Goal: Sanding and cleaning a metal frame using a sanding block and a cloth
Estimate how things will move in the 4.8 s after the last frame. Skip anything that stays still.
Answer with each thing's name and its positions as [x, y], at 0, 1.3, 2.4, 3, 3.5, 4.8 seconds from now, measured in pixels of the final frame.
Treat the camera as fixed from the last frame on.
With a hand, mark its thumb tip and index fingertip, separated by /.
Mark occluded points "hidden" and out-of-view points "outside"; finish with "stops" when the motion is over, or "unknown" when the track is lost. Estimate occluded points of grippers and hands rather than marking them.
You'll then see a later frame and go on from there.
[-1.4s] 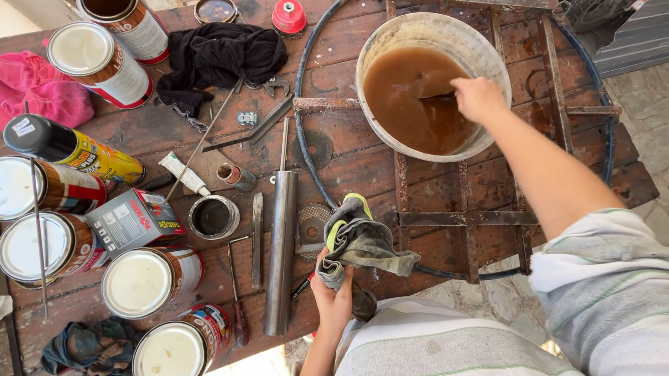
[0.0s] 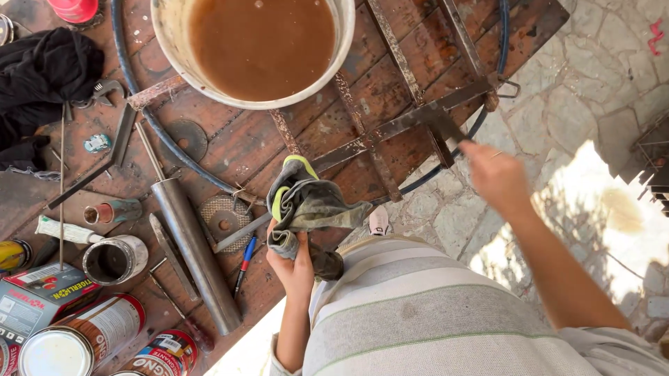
dark sanding pad: [443, 124] [443, 171] [437, 151] [443, 163] [443, 157] [439, 154]
left hand: [299, 226]/[279, 207] [318, 230]/[292, 222] [318, 225]/[295, 223] stops
right hand: [469, 158]/[460, 148] [428, 208]/[439, 159] [421, 182]/[435, 137] [429, 194]/[439, 149] [427, 187]/[439, 144] [424, 186]/[437, 140]

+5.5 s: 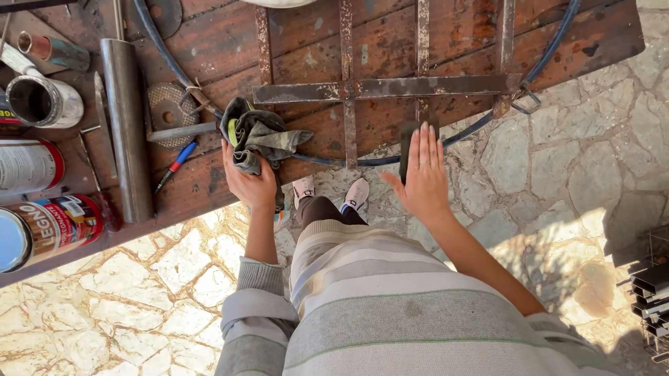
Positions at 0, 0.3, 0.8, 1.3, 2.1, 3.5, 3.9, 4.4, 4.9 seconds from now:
dark sanding pad: [410, 148] [409, 140] [409, 169] [411, 156] [410, 138] [407, 130] [405, 125] stops
right hand: [377, 177]/[414, 133] [376, 175]/[415, 124] [397, 190]/[411, 157] [400, 173]/[414, 142] [398, 155]/[415, 123] [398, 150]/[410, 120] [394, 144]/[409, 115] [408, 156]/[411, 114] [394, 146]/[412, 117]

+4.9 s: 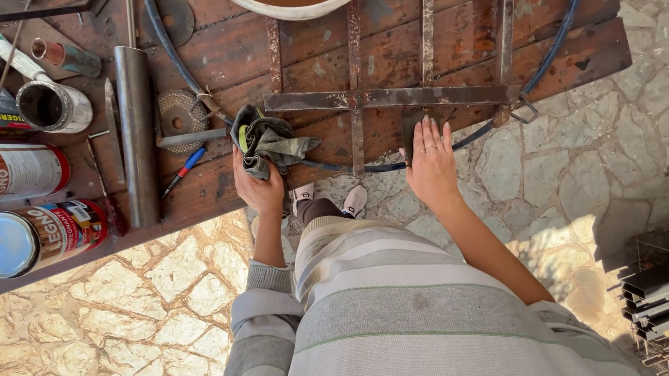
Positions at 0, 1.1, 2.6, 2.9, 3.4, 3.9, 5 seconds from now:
dark sanding pad: [411, 131] [410, 132] [404, 140] [411, 148] [411, 151] [411, 140] [414, 179]
right hand: [400, 154]/[417, 125] [396, 148]/[416, 121] [401, 155]/[409, 130] [405, 163]/[416, 137] [412, 172]/[417, 142] [407, 159]/[414, 134] [407, 194]/[417, 171]

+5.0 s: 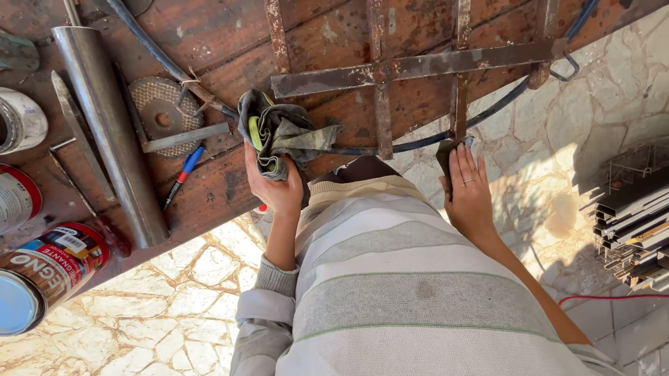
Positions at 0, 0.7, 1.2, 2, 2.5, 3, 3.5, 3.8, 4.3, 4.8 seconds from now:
dark sanding pad: [447, 159] [453, 116] [447, 134] [443, 106] [445, 118] [445, 113] [448, 101] [448, 109] stops
right hand: [439, 175]/[451, 151] [446, 128]/[459, 102] [440, 155]/[449, 129] [432, 122]/[447, 96] [434, 134]/[450, 107] [434, 130]/[450, 103] [438, 126]/[451, 94] [437, 126]/[454, 99] [439, 133]/[451, 103] [438, 126]/[451, 97]

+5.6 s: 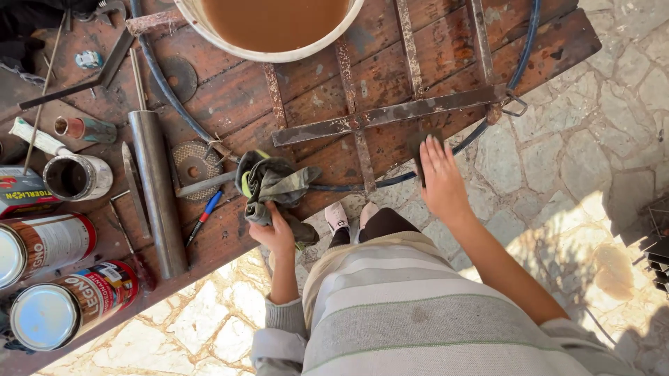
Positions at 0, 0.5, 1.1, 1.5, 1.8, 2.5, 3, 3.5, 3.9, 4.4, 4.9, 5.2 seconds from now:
dark sanding pad: [418, 153] [456, 185] [578, 170] [618, 163] [595, 149] [603, 159] [526, 54] outside outside outside [420, 160] [423, 157]
grey and lime-green cloth: [273, 189] [318, 193] [433, 132] [457, 189] [444, 137] [432, 208] [285, 239] [246, 203] [252, 197] [250, 194] [253, 196] [250, 191]
left hand: [269, 202]/[264, 200] [329, 211]/[300, 210] [439, 166]/[440, 131] [447, 218]/[445, 182] [440, 159]/[439, 126] [423, 234]/[414, 205] [296, 264]/[270, 259] [250, 233]/[224, 214] [257, 220]/[236, 202] [255, 214]/[235, 197] [254, 210]/[234, 200] [251, 203]/[232, 195]
right hand: [415, 170]/[420, 144] [458, 200]/[458, 173] [576, 176]/[582, 151] [617, 172]/[625, 146] [609, 160]/[592, 155] [630, 160]/[612, 161] [531, 62]/[514, 70] outside outside outside [425, 187]/[416, 149] [425, 182]/[421, 148]

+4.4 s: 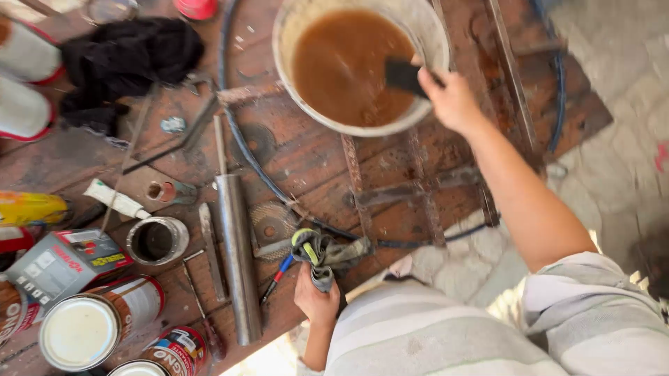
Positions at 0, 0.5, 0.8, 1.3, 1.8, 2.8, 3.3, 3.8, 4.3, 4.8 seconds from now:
dark sanding pad: [408, 77] [492, 223] [491, 219] [495, 218] [493, 206] [492, 216] [489, 195] [485, 205] [493, 219] [489, 205]
left hand: [327, 276]/[308, 259] [327, 272]/[308, 262] [327, 266]/[308, 258] [329, 260]/[311, 254] [323, 266]/[309, 260] stops
right hand: [420, 71]/[415, 71] [497, 248]/[490, 213] [493, 243]/[491, 212] [495, 246]/[494, 209] [485, 227]/[493, 203] [493, 241]/[494, 211] [485, 216]/[490, 189] [487, 232]/[487, 199] [491, 250]/[494, 214] [483, 219]/[489, 195]

